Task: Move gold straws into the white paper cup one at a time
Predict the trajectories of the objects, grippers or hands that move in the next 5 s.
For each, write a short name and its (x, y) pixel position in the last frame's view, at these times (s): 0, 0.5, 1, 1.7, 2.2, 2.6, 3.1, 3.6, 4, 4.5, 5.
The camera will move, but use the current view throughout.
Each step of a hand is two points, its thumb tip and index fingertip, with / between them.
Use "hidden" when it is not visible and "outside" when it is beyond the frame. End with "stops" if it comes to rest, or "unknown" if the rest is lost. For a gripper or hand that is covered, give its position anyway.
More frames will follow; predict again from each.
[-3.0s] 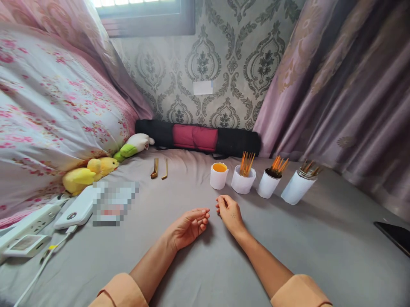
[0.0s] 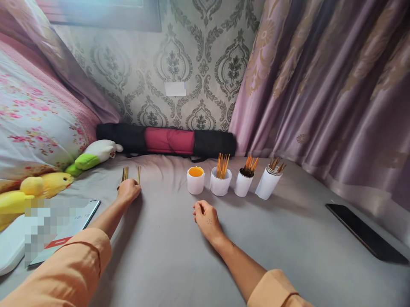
gold straw: hidden hidden hidden hidden hidden (139, 176) (140, 177) (141, 177) (142, 177) (148, 180) (153, 186)

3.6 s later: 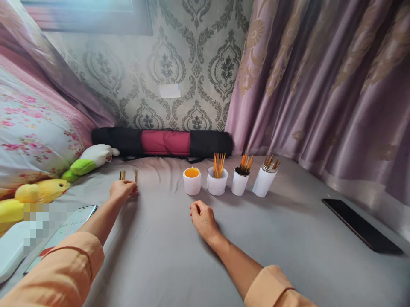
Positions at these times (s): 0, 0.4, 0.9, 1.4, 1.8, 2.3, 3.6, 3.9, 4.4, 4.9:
gold straw: (137, 180) (138, 180) (144, 183) (149, 188) (157, 195) (162, 199) (177, 202) (181, 204) (187, 206) (187, 205)
right hand: (194, 205)/(190, 210) (194, 205)/(190, 210) (193, 205)/(190, 210) (193, 205)/(190, 210) (193, 205)/(190, 210) (192, 205)/(189, 210) (186, 192)/(183, 200) (182, 195)/(182, 198) (184, 202)/(184, 200) (184, 201)/(182, 200)

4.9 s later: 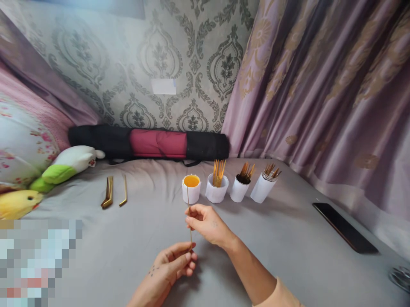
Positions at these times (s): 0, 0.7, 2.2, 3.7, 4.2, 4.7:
gold straw: (190, 222) (189, 223) (210, 232) (228, 166) (222, 172) (217, 173)
left hand: (192, 254)/(197, 246) (188, 254)/(188, 238) (196, 267)/(199, 255) (176, 244)/(180, 234) stops
right hand: (187, 219)/(185, 216) (188, 218)/(185, 214) (229, 199)/(227, 197) (240, 143)/(239, 144) (222, 155)/(221, 155) (219, 161)/(216, 160)

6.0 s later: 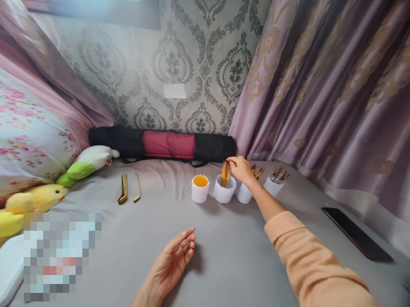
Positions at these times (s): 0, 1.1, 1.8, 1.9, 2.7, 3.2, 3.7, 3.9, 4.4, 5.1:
left hand: (187, 235)/(192, 229) (186, 235)/(191, 228) (184, 235)/(189, 229) (184, 235)/(190, 229) (183, 234)/(188, 230) (167, 217)/(166, 214) (148, 203)/(147, 202) (143, 201)/(142, 198) (137, 196)/(139, 194) (139, 199)/(140, 198)
right hand: (232, 162)/(227, 160) (236, 163)/(231, 160) (230, 176)/(227, 172) (228, 179)/(225, 175) (197, 215)/(195, 220) (201, 216)/(196, 225) stops

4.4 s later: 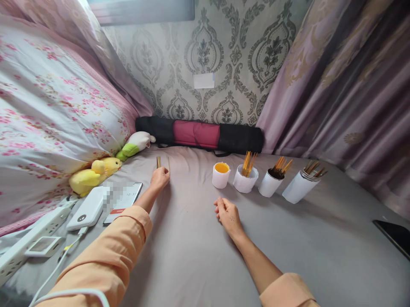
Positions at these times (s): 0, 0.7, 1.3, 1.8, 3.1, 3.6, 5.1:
gold straw: hidden hidden hidden hidden hidden (174, 168) (194, 185)

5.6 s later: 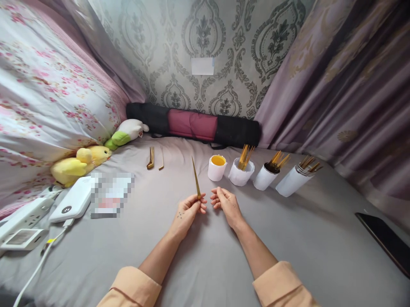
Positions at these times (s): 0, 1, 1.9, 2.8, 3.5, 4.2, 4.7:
gold straw: (196, 179) (217, 191) (219, 194) (218, 194) (219, 193) (221, 193) (224, 195)
left hand: (203, 201)/(206, 195) (214, 216)/(221, 212) (218, 219)/(222, 217) (214, 219)/(218, 213) stops
right hand: (218, 188)/(212, 192) (225, 182)/(216, 185) (217, 190)/(214, 186) (217, 190)/(213, 185) (219, 190)/(213, 184) (222, 188)/(221, 179) (231, 178)/(236, 167)

